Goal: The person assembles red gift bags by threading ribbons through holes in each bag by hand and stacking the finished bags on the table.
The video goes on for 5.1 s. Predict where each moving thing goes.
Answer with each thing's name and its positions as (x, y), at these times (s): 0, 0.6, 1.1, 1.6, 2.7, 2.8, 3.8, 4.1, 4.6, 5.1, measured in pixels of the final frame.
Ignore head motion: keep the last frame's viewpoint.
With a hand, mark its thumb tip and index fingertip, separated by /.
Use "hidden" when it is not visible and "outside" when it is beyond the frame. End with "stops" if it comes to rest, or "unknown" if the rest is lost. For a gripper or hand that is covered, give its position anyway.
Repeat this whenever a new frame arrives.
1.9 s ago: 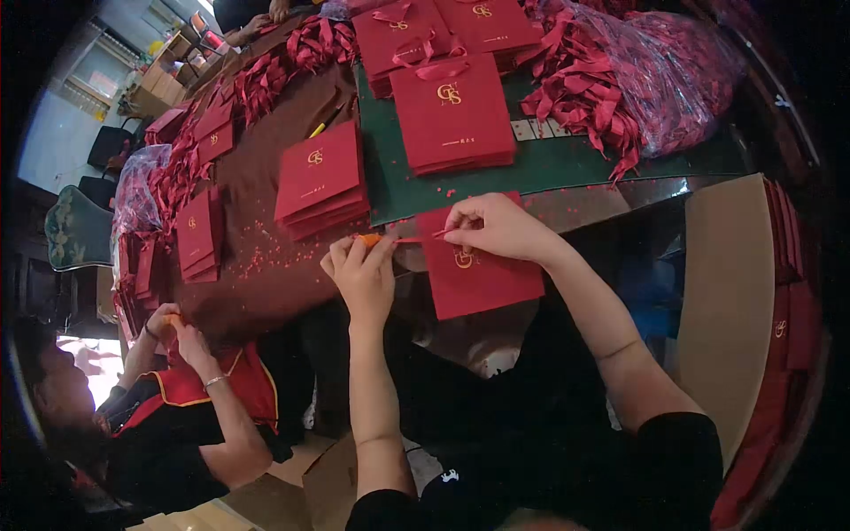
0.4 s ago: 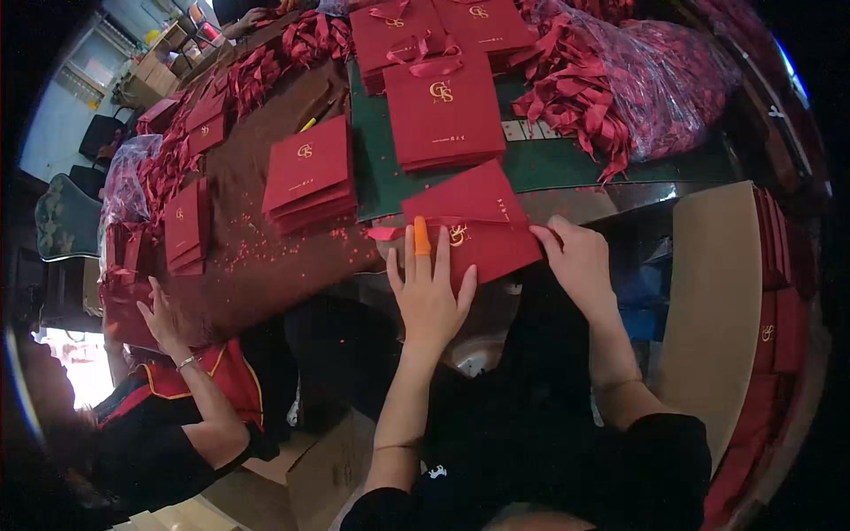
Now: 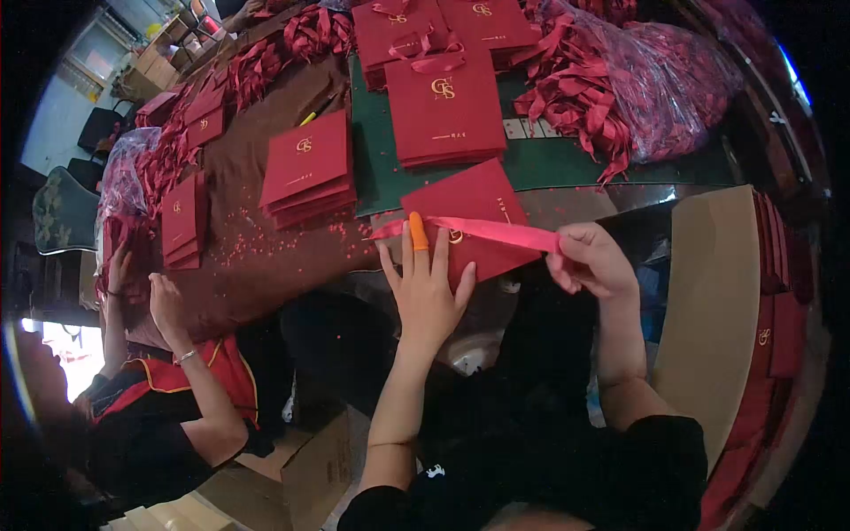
red satin ribbon: (481, 230) (466, 220) (464, 220) (463, 221) (460, 220) (462, 218) (468, 249) (457, 242) (432, 256) (429, 260)
left hand: (469, 266)/(441, 228) (422, 274)/(419, 251) (423, 274)/(416, 254) (429, 278)/(424, 262) (433, 282)/(432, 266) (435, 283)/(433, 267) (401, 286)/(397, 282) (407, 271)/(404, 265) (356, 289)/(355, 284) (363, 307)/(365, 302)
right hand: (561, 236)/(560, 266) (469, 243)/(459, 239) (458, 260)/(455, 251) (446, 261)/(448, 250) (452, 268)/(459, 257) (452, 269)/(459, 259) (504, 178)/(483, 232) (503, 179)/(482, 231) (500, 176)/(483, 227) (486, 293)/(472, 248)

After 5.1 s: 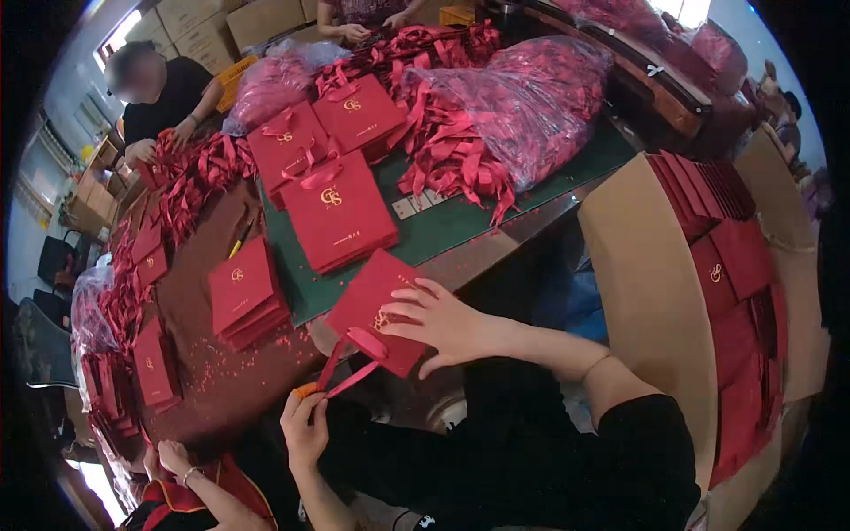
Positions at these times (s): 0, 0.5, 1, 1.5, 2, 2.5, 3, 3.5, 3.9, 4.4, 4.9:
red gift bag: (384, 312) (390, 331) (384, 329) (380, 332) (382, 324) (382, 324) stops
red satin ribbon: (363, 346) (328, 369) hidden hidden hidden hidden hidden hidden hidden hidden hidden
red satin ribbon: hidden hidden hidden hidden (450, 170) (382, 257) (365, 274) (363, 268) (357, 270) stops
left hand: (321, 400)/(321, 396) (305, 401)/(303, 395) (371, 356)/(363, 336) (343, 371)/(354, 340) (344, 355)/(356, 331) (348, 354)/(350, 339) (346, 354)/(328, 335) (343, 348)/(325, 338) (342, 344)/(326, 331) (343, 340)/(334, 327) (341, 341)/(335, 330)
right hand: (415, 359)/(387, 327) (379, 305)/(377, 285) (433, 178)/(442, 176) (423, 171)/(433, 172) (482, 147)/(465, 161) (387, 241)/(362, 277) (336, 313)/(333, 310) (334, 321)/(343, 315) stops

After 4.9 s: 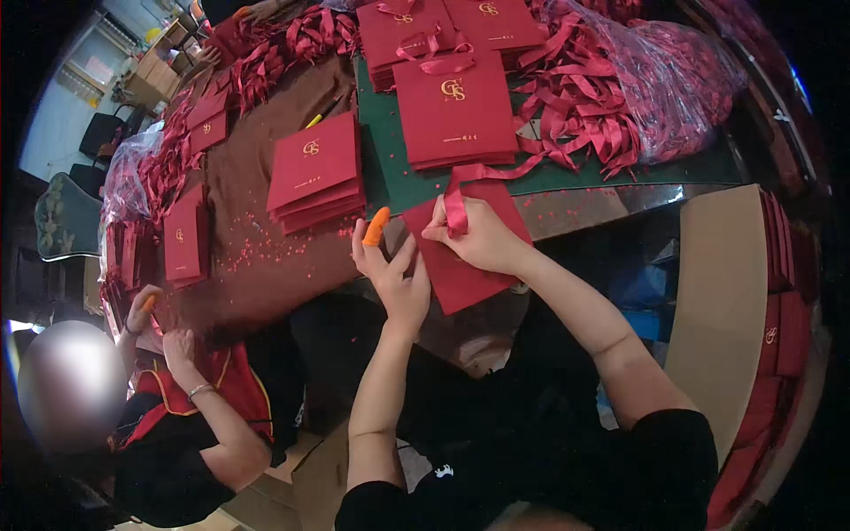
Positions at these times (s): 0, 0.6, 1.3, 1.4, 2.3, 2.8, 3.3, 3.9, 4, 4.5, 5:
red satin ribbon: (466, 178) (470, 177) (476, 178) (475, 178) (459, 185) (464, 176) (440, 219) (438, 223) (442, 221) (448, 217) (435, 230)
left hand: (417, 252)/(417, 237) (407, 247)/(411, 230) (426, 239)/(430, 224) (418, 242)/(421, 227) (416, 250)/(416, 238) (402, 247)/(407, 243) (360, 280)/(356, 273) (409, 304)/(397, 285) (450, 306)/(441, 284) (493, 289)/(490, 265) (442, 312)/(440, 288)
right hand: (427, 233)/(439, 229) (416, 238)/(435, 227) (419, 236)/(433, 228) (420, 241)/(431, 231) (419, 233)/(435, 231) (429, 203)/(430, 199) (433, 201)/(428, 203) (440, 195)/(431, 211) stops

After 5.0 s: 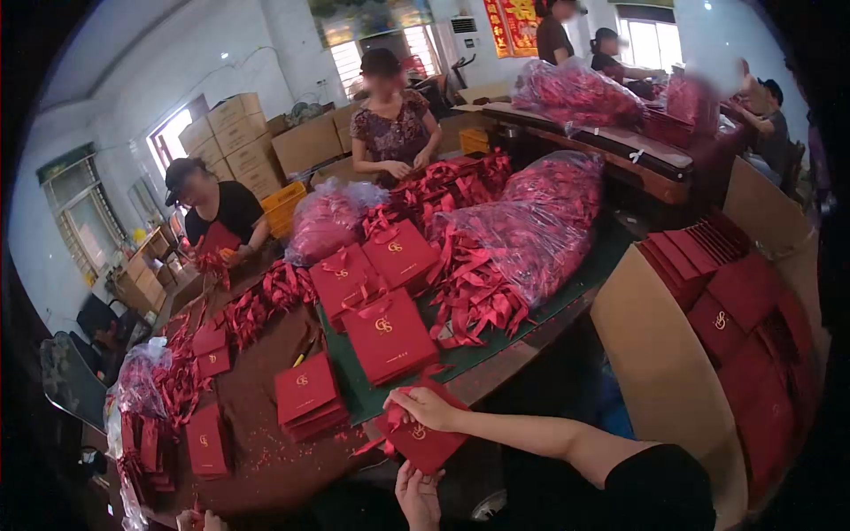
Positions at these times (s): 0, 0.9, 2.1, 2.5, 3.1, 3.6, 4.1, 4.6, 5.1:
red gift bag: (425, 426) (424, 400) (418, 406) (417, 406) (423, 402) (422, 407) (428, 416) (419, 418) (463, 365)
red satin ribbon: (394, 418) (418, 393) (399, 404) (399, 404) (402, 409) (404, 415) (424, 439) (414, 449) (431, 402)
left hand: (420, 471)/(414, 456) (415, 439)/(410, 423) (413, 449)/(404, 437) (412, 448)/(405, 438) (412, 454)/(406, 443) (413, 453)/(411, 444) (411, 457)/(408, 449) (396, 465)/(391, 457) (369, 468)/(363, 462)
right hand: (393, 394)/(387, 409) (468, 337)/(450, 346) (420, 420)/(422, 421) (414, 433)/(419, 427) (422, 442)/(421, 436) (430, 452)/(428, 443) (460, 409)/(447, 402) (454, 416)/(440, 407) (504, 358)/(488, 348)

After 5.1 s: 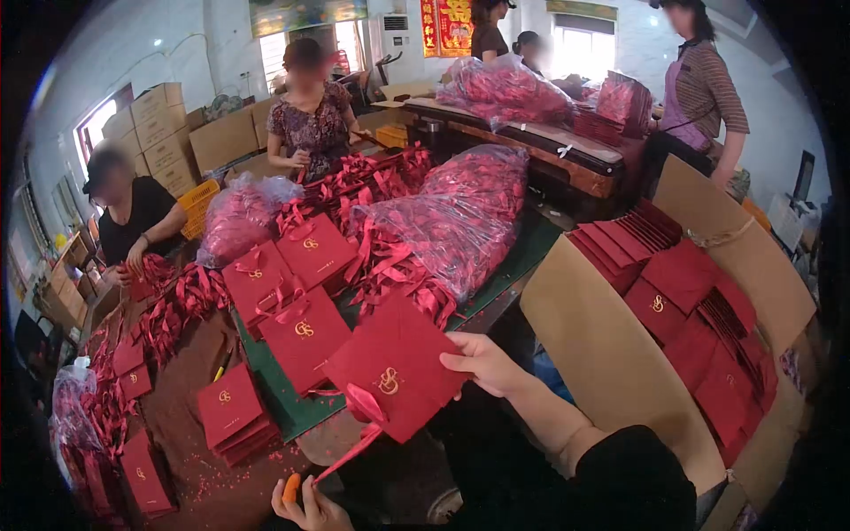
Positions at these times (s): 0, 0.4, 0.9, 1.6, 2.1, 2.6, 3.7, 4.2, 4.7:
red gift bag: (398, 368) (408, 384) (300, 319) (309, 340) (310, 340) hidden hidden hidden hidden
red satin ribbon: (365, 409) (388, 430) (290, 257) (298, 317) (286, 335) hidden hidden hidden hidden
stack of red gift bags with ribbons: (308, 340) (308, 340) (308, 340) (313, 348) (316, 350) (313, 361) (347, 362) (348, 396) (357, 407)
left hand: (314, 488)/(306, 482) (315, 474)/(307, 465) (319, 462)/(309, 449) (299, 366)/(267, 356) (306, 375)/(276, 361) (359, 403)/(337, 381) (357, 389)/(293, 351) (311, 402)/(312, 375) (316, 405)/(331, 376)
right hand: (442, 357)/(423, 347) (454, 368)/(434, 349) (348, 338)/(313, 334) (330, 336)/(343, 309) (328, 347)/(338, 302) (335, 353)/(296, 318) (359, 360)/(373, 313) (361, 387)/(339, 343) (370, 389)/(346, 362)

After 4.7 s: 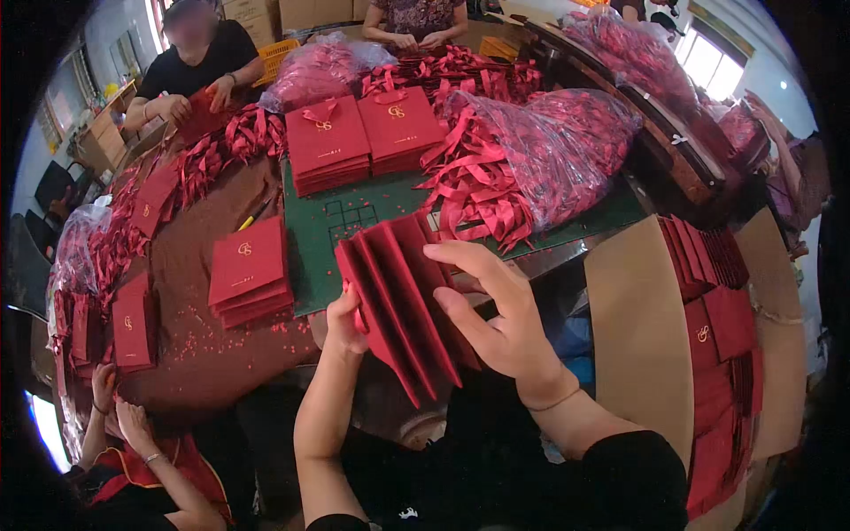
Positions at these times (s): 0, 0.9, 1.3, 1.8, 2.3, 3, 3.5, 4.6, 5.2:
stack of red gift bags with ribbons: (405, 305) (405, 298) (403, 282) (357, 224) (358, 190) (350, 222) stops
red gift bag: (248, 259) (248, 259) (248, 259) (248, 259) (248, 259) (248, 259) (248, 259) (247, 258) (293, 329)
left hand: (351, 286)/(377, 258) (360, 281)/(381, 254) (390, 283)/(352, 239) (207, 271)/(184, 255) (226, 271)/(218, 255) (221, 270)/(199, 269) (230, 279)/(211, 290) (228, 276)/(204, 272) (287, 386)/(224, 385)
right hand: (446, 293)/(432, 248) (415, 349)/(445, 232) (426, 288)/(435, 242) (386, 220)/(378, 220) (389, 190)/(388, 185) (379, 220)/(375, 219) (392, 232)/(378, 256) (372, 287)/(352, 297) (353, 343)/(324, 324)

